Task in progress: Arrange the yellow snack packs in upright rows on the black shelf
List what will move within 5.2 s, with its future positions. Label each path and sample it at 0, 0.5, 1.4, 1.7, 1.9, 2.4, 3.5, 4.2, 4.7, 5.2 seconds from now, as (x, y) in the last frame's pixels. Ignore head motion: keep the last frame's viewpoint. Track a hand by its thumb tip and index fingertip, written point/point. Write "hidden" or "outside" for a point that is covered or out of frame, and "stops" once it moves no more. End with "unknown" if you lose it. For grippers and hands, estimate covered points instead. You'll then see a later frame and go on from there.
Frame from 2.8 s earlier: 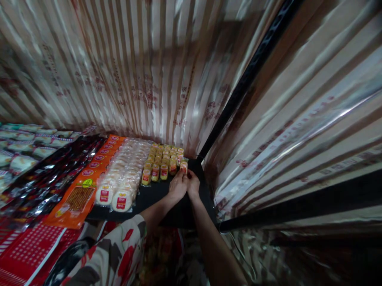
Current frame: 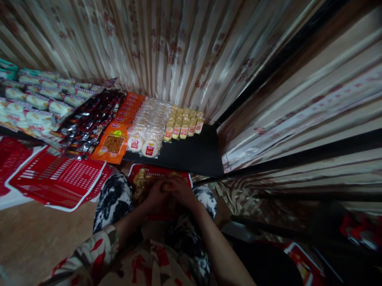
yellow snack pack with red label: (168, 187) (179, 165) (201, 139) (202, 132) (202, 130) stops
left hand: (168, 192)/(168, 181) (180, 171)/(173, 166) (200, 146)/(200, 140) (204, 135)/(201, 134) (203, 133)/(201, 132) (201, 135)/(202, 134) (199, 144)/(200, 143) (168, 187)/(171, 187) unknown
right hand: (174, 191)/(167, 182) (186, 169)/(189, 157) (204, 140)/(205, 136) (204, 135)/(206, 130) (204, 133)/(206, 129) (203, 134)/(206, 127) (201, 142)/(202, 137) (175, 183)/(172, 178) unknown

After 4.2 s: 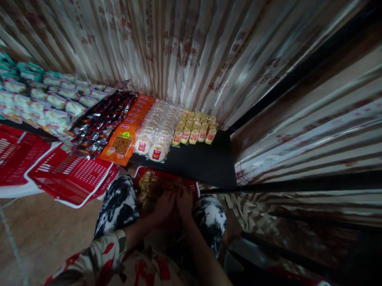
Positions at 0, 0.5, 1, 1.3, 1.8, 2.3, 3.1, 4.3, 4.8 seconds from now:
yellow snack pack with red label: hidden hidden hidden hidden (185, 180) (204, 152) (204, 139) stops

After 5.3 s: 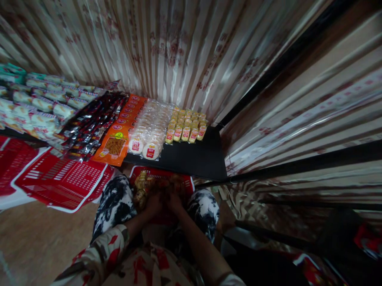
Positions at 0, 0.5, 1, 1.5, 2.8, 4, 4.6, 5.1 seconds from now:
yellow snack pack with red label: hidden (172, 182) (196, 162) (204, 143) (201, 138) stops
left hand: (162, 199)/(164, 193) (172, 190)/(172, 186) (195, 162)/(195, 158) (202, 149)/(201, 141) (194, 155)/(197, 152) (144, 187)/(145, 180) (151, 194)/(153, 188) (154, 188)/(153, 180)
right hand: (168, 198)/(166, 195) (176, 187)/(175, 179) (200, 165)/(200, 159) (207, 146)/(207, 142) (204, 146)/(205, 142) (150, 187)/(148, 183) (159, 187)/(156, 188) (161, 192)/(159, 188)

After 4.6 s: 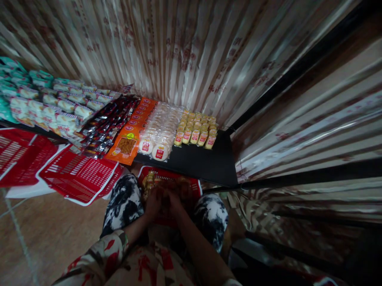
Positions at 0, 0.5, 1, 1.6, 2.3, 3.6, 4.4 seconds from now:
yellow snack pack with red label: hidden (165, 185) (181, 170) (188, 145) (186, 139) stops
left hand: (158, 195)/(160, 189) (162, 189)/(160, 181) (176, 173)/(177, 165) (185, 156)/(186, 149) (186, 151)/(188, 145) (171, 190)/(178, 188) unknown
right hand: (166, 188)/(163, 189) (169, 193)/(167, 190) (180, 177)/(179, 172) (189, 148)/(189, 147) (188, 144)/(189, 141) (182, 184)/(179, 182) (172, 204)/(168, 201)

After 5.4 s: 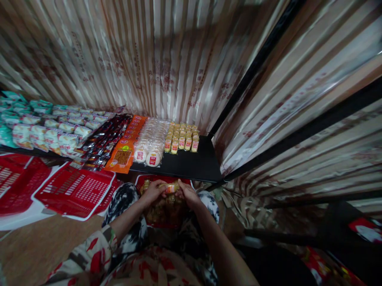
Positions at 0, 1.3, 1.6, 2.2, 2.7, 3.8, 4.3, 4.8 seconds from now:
yellow snack pack with red label: (172, 188) (185, 150) (183, 148) stops
left hand: (167, 186)/(168, 186) (181, 163)/(183, 155) (180, 162)/(182, 152) (179, 162)/(181, 153) (177, 164)/(182, 159) unknown
right hand: (177, 179)/(175, 187) (186, 152)/(188, 149) (184, 150)/(185, 146) (185, 154)/(184, 150) (185, 158)/(184, 152) unknown

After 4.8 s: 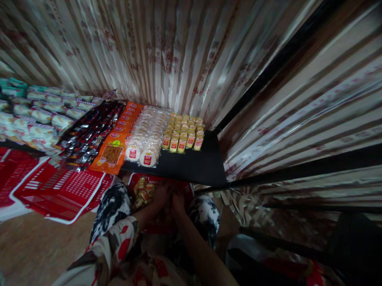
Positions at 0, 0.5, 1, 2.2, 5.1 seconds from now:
yellow snack pack with red label: hidden (165, 184) (170, 178) (166, 150) (165, 149)
left hand: (170, 189)/(172, 188) (162, 179)/(164, 181) (166, 171)/(167, 174) (166, 161)/(167, 155) unknown
right hand: (172, 191)/(169, 186) (169, 192)/(167, 187) (164, 188)/(170, 180) (167, 153)/(169, 149) (176, 191)/(174, 188)

